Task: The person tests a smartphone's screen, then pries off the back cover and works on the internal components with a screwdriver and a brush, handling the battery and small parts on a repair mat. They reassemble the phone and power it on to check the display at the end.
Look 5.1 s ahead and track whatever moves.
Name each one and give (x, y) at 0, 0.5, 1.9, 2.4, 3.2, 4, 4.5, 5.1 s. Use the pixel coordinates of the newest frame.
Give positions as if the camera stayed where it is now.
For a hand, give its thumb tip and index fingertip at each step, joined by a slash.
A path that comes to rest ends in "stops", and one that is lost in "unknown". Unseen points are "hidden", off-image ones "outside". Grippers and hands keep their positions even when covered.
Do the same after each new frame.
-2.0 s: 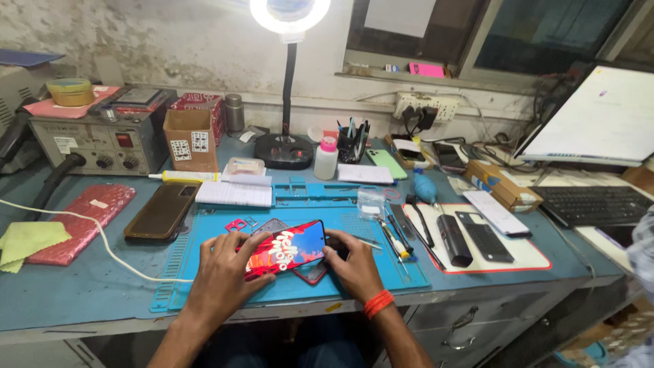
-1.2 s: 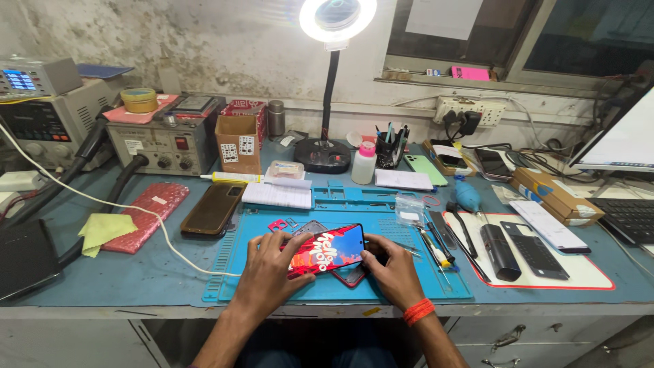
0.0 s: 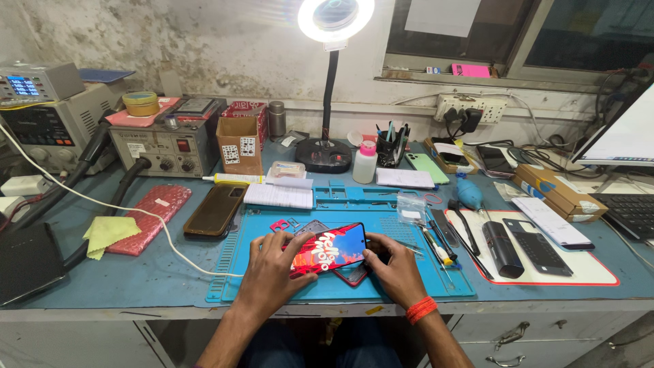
smartphone without back cover: (325, 251) (325, 251) (326, 249) (328, 255) (341, 255) (336, 216) (325, 226) (328, 230)
left hand: (314, 281)/(311, 232) (313, 281)/(310, 231) (313, 280)/(311, 227) (315, 291)/(308, 240) (330, 290)/(317, 244) (346, 250)/(313, 211) (337, 250)/(312, 224) (324, 243)/(319, 228)
right hand: (365, 252)/(365, 235) (364, 252)/(364, 235) (370, 254)/(364, 234) (368, 252)/(365, 236) (371, 250)/(372, 231) (382, 234)/(372, 224) (343, 241)/(331, 239) (344, 236)/(329, 238)

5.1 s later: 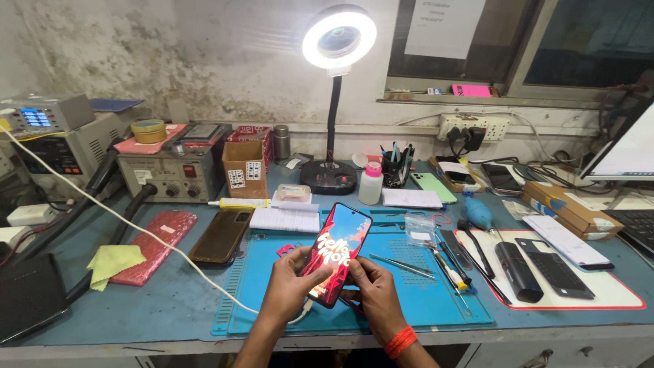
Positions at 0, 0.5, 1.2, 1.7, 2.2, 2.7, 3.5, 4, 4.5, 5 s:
left hand: (333, 268)/(326, 252) (331, 269)/(324, 245) (326, 267)/(319, 245) (303, 252)/(318, 251) stops

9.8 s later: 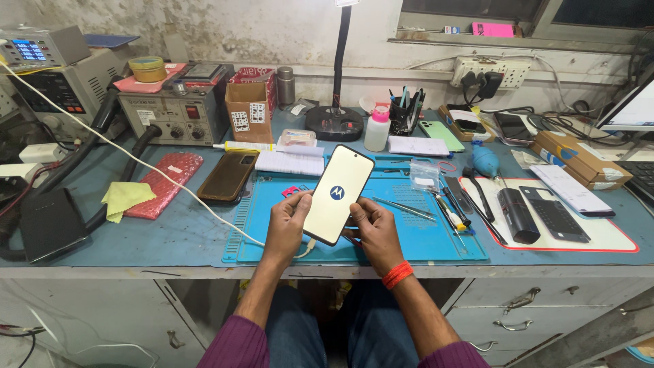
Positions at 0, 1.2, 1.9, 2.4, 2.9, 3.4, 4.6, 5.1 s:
smartphone without back cover: (337, 194) (338, 194) (336, 194) (327, 182) (298, 163) (300, 166) (303, 165) (334, 193)
left hand: (310, 195)/(321, 193) (309, 196)/(321, 193) (308, 187)/(344, 197) (296, 175)/(340, 190) (268, 164)/(318, 167) (269, 166)/(319, 169) (271, 166)/(323, 173) (303, 189)/(352, 194)
right hand: (352, 203)/(341, 205) (352, 204)/(341, 207) (350, 203)/(341, 207) (345, 192)/(336, 189) (303, 221)/(308, 221) (304, 222)/(314, 229) (327, 225)/(333, 213) (338, 234)/(355, 184)

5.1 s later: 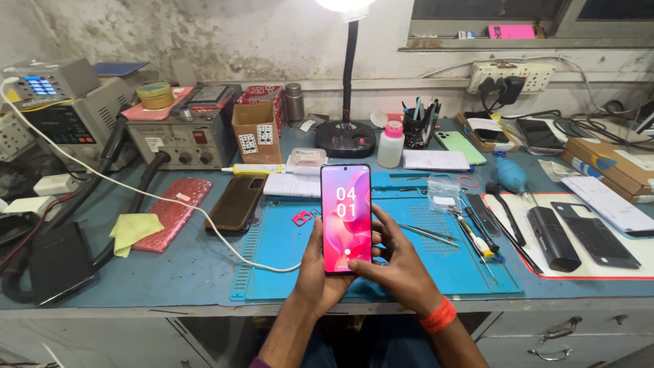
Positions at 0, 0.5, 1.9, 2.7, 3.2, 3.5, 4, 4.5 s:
smartphone without back cover: (346, 219) (357, 225) stops
left hand: (313, 216)/(366, 219) (323, 223)/(372, 226) (328, 227)/(373, 228) (325, 226)/(368, 225) stops
right hand: (352, 264)/(368, 208) (391, 220)/(371, 210) (359, 240)/(355, 223) (384, 240)/(372, 218) (383, 240)/(373, 220) (389, 236)/(373, 218) (386, 238)/(373, 218) (375, 252)/(372, 218)

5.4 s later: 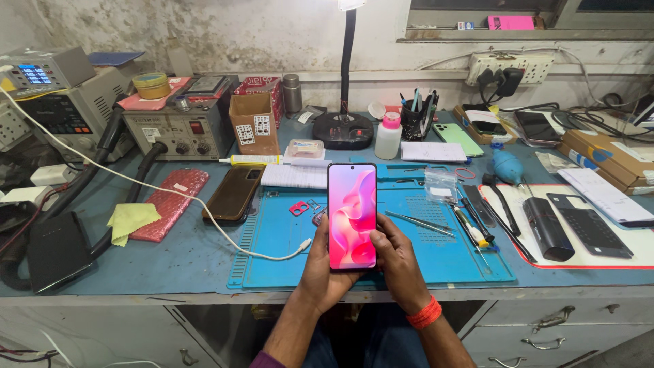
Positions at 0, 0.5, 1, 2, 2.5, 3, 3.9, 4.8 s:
red and black phone midframe: (319, 218) (319, 218) (386, 237) (394, 221) (395, 220) (397, 219) (397, 216) (401, 211)
left hand: (322, 216)/(365, 216) (321, 216)/(370, 218) (316, 215)/(367, 220) (317, 216)/(369, 220) (316, 215)/(368, 219) (317, 216)/(366, 218) (339, 220)/(348, 201) (314, 207)/(356, 196)
right hand: (374, 232)/(364, 211) (388, 220)/(367, 206) (378, 249)/(382, 218) (397, 245)/(404, 217) (399, 242)/(406, 218) (404, 237)/(412, 225) (404, 228)/(404, 218) (362, 218)/(354, 222)

